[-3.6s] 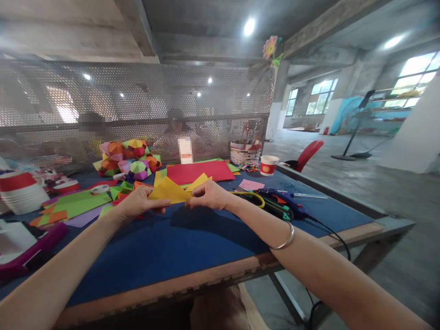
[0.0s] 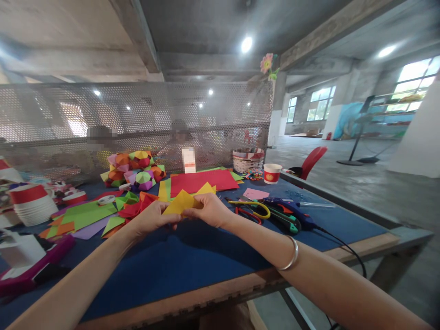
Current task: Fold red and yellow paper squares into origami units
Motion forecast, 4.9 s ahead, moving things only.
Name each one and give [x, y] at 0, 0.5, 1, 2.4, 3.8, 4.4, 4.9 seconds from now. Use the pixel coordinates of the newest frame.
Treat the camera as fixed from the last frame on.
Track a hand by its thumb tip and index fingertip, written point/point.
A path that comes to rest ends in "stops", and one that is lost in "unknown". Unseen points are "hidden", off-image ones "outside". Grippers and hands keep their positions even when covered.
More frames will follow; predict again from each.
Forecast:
yellow paper square: [181, 204] [185, 201] [188, 200] [193, 195] [202, 230] [185, 255] [178, 214]
left hand: [185, 218]/[180, 222] [184, 217]/[178, 221] [181, 216]/[170, 220] [171, 213]/[166, 218] [176, 207]/[171, 208] [179, 210]/[174, 211] [182, 203]/[181, 215]
right hand: [175, 217]/[188, 215] [178, 212]/[192, 213] [181, 207]/[196, 210] [195, 201]/[201, 204] [206, 237]/[212, 229] [195, 268]/[196, 257] [183, 218]/[201, 213]

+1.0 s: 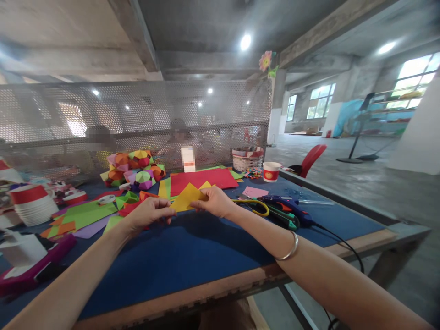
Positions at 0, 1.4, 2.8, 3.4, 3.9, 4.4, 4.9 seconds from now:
yellow paper square: [187, 199] [193, 194] [201, 228] [184, 252] [178, 213] stops
left hand: [181, 215]/[170, 218] [171, 211]/[165, 217] [175, 206]/[171, 207] [178, 209]/[173, 210] [181, 201]/[181, 214] [183, 206]/[186, 218] [183, 205]/[186, 216]
right hand: [181, 206]/[196, 208] [194, 200]/[201, 203] [206, 235]/[211, 227] [195, 265]/[195, 255] [183, 217]/[201, 212] [190, 215]/[189, 215] [190, 214]/[183, 209]

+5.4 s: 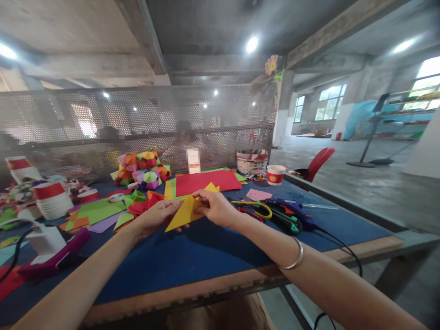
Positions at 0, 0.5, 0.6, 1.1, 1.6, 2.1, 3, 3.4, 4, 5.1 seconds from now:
yellow paper square: [186, 212] [188, 212] [185, 213] [181, 217] [178, 206] [185, 221] [192, 237] [196, 239] [190, 218] [189, 217]
left hand: [187, 204]/[190, 213] [192, 218]/[193, 210] [192, 222]/[193, 212] [187, 228]/[190, 220] [183, 209]/[184, 201] [184, 223]/[188, 209] [190, 250]/[195, 250] [183, 237]/[181, 239] [188, 210]/[182, 221] [187, 208]/[180, 221]
right hand: [195, 212]/[186, 202] [197, 211]/[185, 200] [197, 211]/[183, 200] [197, 212]/[185, 208] [198, 212]/[193, 212] [207, 225]/[202, 233] [209, 238]/[209, 240] [203, 244]/[202, 229] [192, 214]/[199, 215] [192, 209]/[202, 218]

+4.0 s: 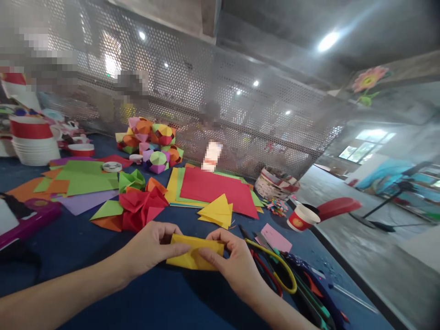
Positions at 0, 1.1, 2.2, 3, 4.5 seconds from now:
yellow paper square: [195, 253] [193, 253] [188, 272] [187, 271] [184, 268]
left hand: [197, 248]/[181, 249] [197, 246]/[179, 251] [180, 261]/[166, 268] [175, 260]/[174, 261] [145, 301]/[184, 301]
right hand: [199, 248]/[205, 248] [201, 242]/[208, 254] [197, 261]/[200, 268] [199, 264]/[203, 269] [187, 292]/[197, 284]

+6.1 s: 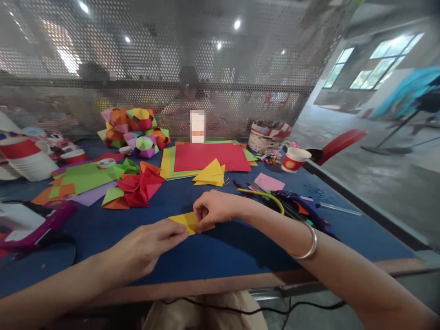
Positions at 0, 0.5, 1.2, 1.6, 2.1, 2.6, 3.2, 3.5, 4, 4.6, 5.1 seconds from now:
yellow paper square: [189, 224] [191, 223] [189, 225] [194, 223] [191, 223] [188, 225] [191, 224] [192, 223] [189, 224] [184, 205] [187, 206]
left hand: [161, 240]/[193, 239] [161, 235]/[191, 238] [143, 244]/[175, 246] [169, 234]/[201, 238] [161, 234]/[192, 241] [145, 242]/[185, 243] [166, 238]/[192, 241] [150, 242]/[182, 246] [169, 191]/[184, 201] [187, 185]/[197, 197] [193, 194]/[195, 203]
right hand: [200, 233]/[202, 227] [200, 233]/[201, 227] [199, 234]/[202, 228] [201, 232]/[199, 225] [200, 233]/[201, 227] [199, 234]/[202, 227] [207, 232]/[208, 226] [217, 232]/[216, 225] [201, 233]/[191, 212] [197, 194]/[190, 198] [197, 189]/[191, 193]

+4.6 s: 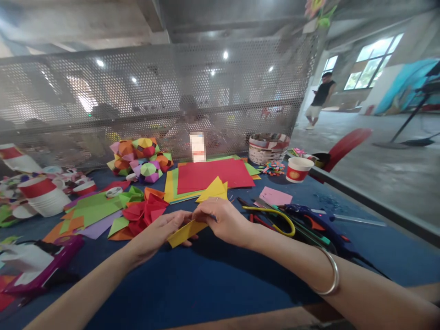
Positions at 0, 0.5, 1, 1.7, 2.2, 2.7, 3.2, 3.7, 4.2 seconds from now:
yellow paper square: [187, 232] [189, 233] [186, 239] [183, 228] [180, 220] [175, 228] [183, 215] [183, 221] [184, 217]
left hand: [188, 212]/[200, 221] [193, 221]/[198, 228] [190, 220]/[200, 229] [186, 215]/[195, 218] [174, 212]/[179, 206] [184, 221]/[188, 215] [186, 220]/[188, 212] [186, 216]/[187, 214] [189, 225]/[192, 218]
right hand: [200, 217]/[194, 223] [199, 214]/[193, 219] [205, 214]/[190, 219] [203, 219]/[191, 224] [204, 215]/[199, 227] [196, 231]/[183, 229] [192, 213]/[204, 215] [185, 231]/[190, 216] [187, 216]/[196, 220]

